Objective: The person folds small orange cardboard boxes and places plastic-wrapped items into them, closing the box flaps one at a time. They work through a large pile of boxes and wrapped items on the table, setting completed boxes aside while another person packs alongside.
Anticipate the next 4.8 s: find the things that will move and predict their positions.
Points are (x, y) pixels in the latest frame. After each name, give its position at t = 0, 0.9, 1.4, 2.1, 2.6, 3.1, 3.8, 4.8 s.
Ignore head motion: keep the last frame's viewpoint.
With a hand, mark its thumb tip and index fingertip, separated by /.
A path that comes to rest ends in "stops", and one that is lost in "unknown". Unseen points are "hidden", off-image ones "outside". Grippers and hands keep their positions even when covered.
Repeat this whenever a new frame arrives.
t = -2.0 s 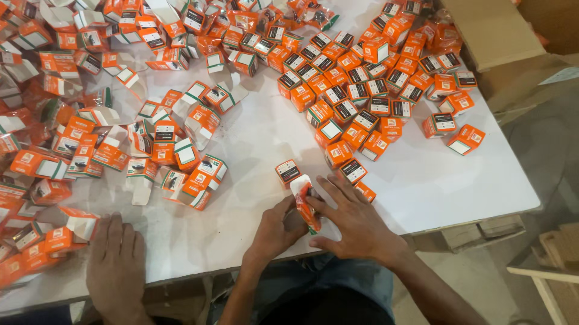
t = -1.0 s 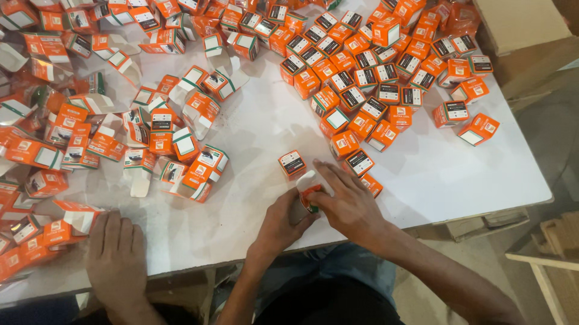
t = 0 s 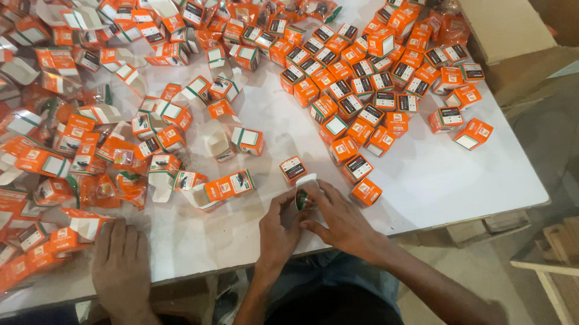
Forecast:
small orange cardboard box: (306, 195) (307, 205) (307, 203) (305, 206) (334, 156) stops
small orange cardboard box: (228, 187) (228, 187) (228, 187) (228, 187) (228, 187) (260, 178) (249, 245) (315, 210)
orange plastic-wrapped item: hidden hidden hidden hidden hidden (186, 197) (197, 160) (320, 209)
small orange cardboard box: (190, 183) (190, 183) (190, 183) (190, 183) (190, 183) (211, 218) (230, 187) (230, 187)
small orange cardboard box: (292, 169) (292, 169) (292, 169) (292, 169) (296, 159) (311, 153) stops
left hand: (304, 214)/(293, 193) (302, 216)/(301, 203) (304, 216)/(302, 206) (307, 221)/(305, 212) (214, 192)/(201, 174) (244, 237)/(217, 216) (274, 247)/(250, 228) (328, 225)/(318, 193)
right hand: (304, 221)/(310, 187) (314, 216)/(318, 206) (313, 211)/(310, 203) (317, 224)/(315, 214) (297, 195)/(283, 183) (268, 171)/(267, 161) (214, 165)/(207, 156) (327, 208)/(330, 199)

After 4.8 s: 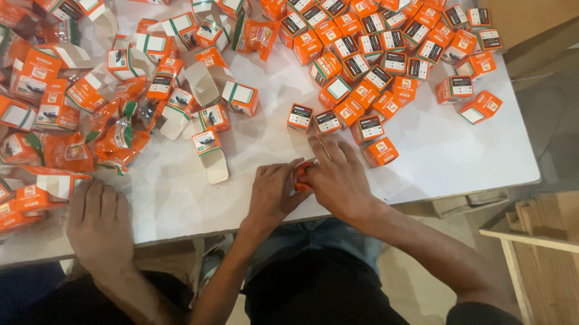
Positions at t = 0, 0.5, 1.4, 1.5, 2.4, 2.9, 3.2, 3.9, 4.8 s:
small orange cardboard box: (299, 179) (289, 166) (295, 157) (295, 157) (296, 169) (297, 162) (296, 162) (297, 163) (296, 168)
orange plastic-wrapped item: (303, 178) (286, 171) (297, 160) hidden hidden hidden hidden hidden hidden
left hand: (310, 194)/(302, 161) (300, 189)/(282, 152) (294, 177)/(290, 152) (292, 177)/(294, 156) (293, 189)/(292, 174) (291, 182)/(289, 172) (293, 181)/(290, 174) (295, 181)/(291, 175) (290, 189)/(291, 181)
right hand: (311, 176)/(314, 168) (290, 176)/(294, 166) (304, 177)/(309, 150) (304, 179)/(300, 156) (301, 183)/(298, 168) (304, 176)/(302, 169) (303, 178)/(301, 167) (306, 182)/(305, 161) (304, 197)/(299, 180)

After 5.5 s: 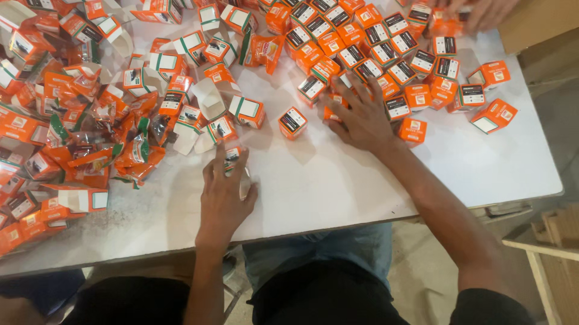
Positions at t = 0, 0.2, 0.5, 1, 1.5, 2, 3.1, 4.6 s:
small orange cardboard box: (334, 108) (337, 85) (332, 55) hidden hidden hidden hidden hidden
small orange cardboard box: (234, 164) (244, 168) (246, 168) (270, 203) (298, 194) (305, 186) (313, 188) (308, 189)
orange plastic-wrapped item: (262, 51) (262, 51) (262, 51) (266, 16) (358, 142) (390, 176) (318, 185) (312, 187)
bunch of closed orange boxes: (369, 72) (369, 50) (358, 29) (337, 19) stops
left hand: (255, 187)/(245, 150) (247, 203)/(253, 154) (257, 188)/(236, 162) (290, 210)/(273, 187) (316, 204)/(301, 177) (315, 212)/(297, 164) (323, 209)/(312, 172) (309, 194)/(293, 173)
right hand: (325, 122)/(323, 99) (331, 99)/(327, 72) (331, 69)/(323, 35) (263, 76)/(253, 46) (373, 142)/(372, 109) (397, 158)/(392, 164) (327, 188)/(329, 180) (309, 209)/(316, 172)

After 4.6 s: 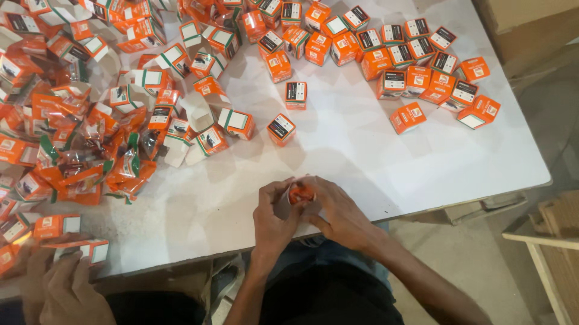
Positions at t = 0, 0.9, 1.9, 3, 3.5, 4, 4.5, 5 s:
small orange cardboard box: (300, 195) (298, 170) (303, 165) (379, 101) (361, 103) (342, 105) stops
small orange cardboard box: (236, 123) (236, 123) (236, 123) (236, 123) (243, 112) (263, 122) (285, 144) (292, 146)
orange plastic-wrapped item: hidden hidden hidden hidden hidden outside outside (317, 141)
small orange cardboard box: (281, 129) (281, 129) (281, 129) (281, 129) (307, 81) stops
left hand: (302, 200)/(285, 180) (294, 191)/(297, 174) (299, 182)/(300, 167) (285, 155)/(258, 118) (261, 125)/(218, 99) (272, 142)/(266, 135) (285, 167)/(278, 166) (298, 168)/(295, 155)
right hand: (303, 215)/(307, 178) (309, 191)/(296, 170) (313, 175)/(306, 162) (354, 133)/(356, 108) (315, 113)/(311, 92) outside outside (319, 113)/(309, 113)

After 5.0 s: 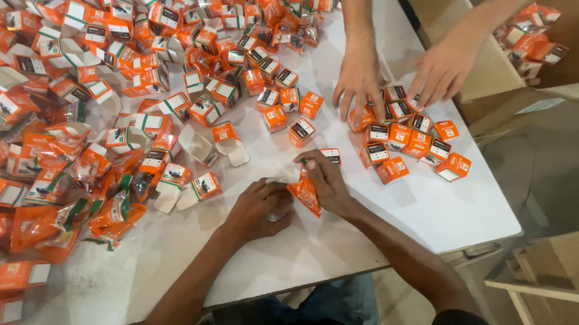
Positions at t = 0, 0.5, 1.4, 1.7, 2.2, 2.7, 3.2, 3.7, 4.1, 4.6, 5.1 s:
small orange cardboard box: (283, 194) (269, 181) (277, 193) (288, 191) (275, 194) (281, 184) (280, 174) (277, 178) (277, 185) stops
orange plastic-wrapped item: (306, 190) (297, 179) (288, 193) (291, 194) (280, 193) (281, 190) (280, 178) hidden hidden hidden hidden
left hand: (286, 215)/(284, 203) (277, 198)/(271, 163) (289, 210)/(277, 160) (293, 211)/(293, 170) (292, 209)/(272, 162) (286, 204)/(265, 176) (279, 196)/(271, 169) (278, 200)/(278, 182) (273, 196)/(263, 173) (276, 195)/(276, 184) (274, 203)/(274, 194)
right hand: (308, 163)/(298, 162) (298, 176)/(304, 157) (302, 201)/(287, 181) (290, 200)/(294, 186) (277, 226)/(283, 176) (281, 208)/(287, 185) (286, 198)/(293, 166) (288, 200)/(280, 186) (283, 197)/(279, 178) (284, 192)/(279, 182) (285, 205)/(277, 195)

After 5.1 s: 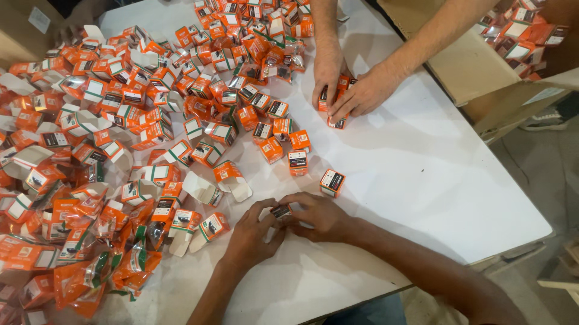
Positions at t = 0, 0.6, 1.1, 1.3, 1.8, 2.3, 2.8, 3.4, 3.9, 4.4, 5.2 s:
small orange cardboard box: (281, 213) (380, 159) stops
small orange cardboard box: (229, 176) (231, 172) (277, 217) (279, 218) (262, 205) (264, 204) (268, 202) (272, 204) (270, 197) (267, 197) (269, 189)
orange plastic-wrapped item: hidden hidden (275, 61) (279, 80) (254, 195) (262, 194) (265, 194) (270, 200) (267, 201) (265, 198) (270, 194)
left hand: (282, 231)/(280, 222) (227, 187)/(235, 170) (283, 231)/(271, 198) (292, 233)/(276, 203) (279, 210)/(265, 190) (285, 214)/(268, 188) (287, 213)/(269, 187) (286, 216)/(272, 188) (285, 216)/(265, 184) (278, 212)/(262, 184) (271, 206)/(262, 181)
right hand: (293, 232)/(283, 223) (304, 151)/(297, 140) (266, 89)/(267, 70) (280, 85)/(278, 69) (269, 204)/(257, 187) (281, 208)/(269, 192) (277, 214)/(275, 200) (277, 218)/(275, 199) (271, 206)/(275, 196) (267, 213)/(266, 190) (276, 206)/(269, 178)

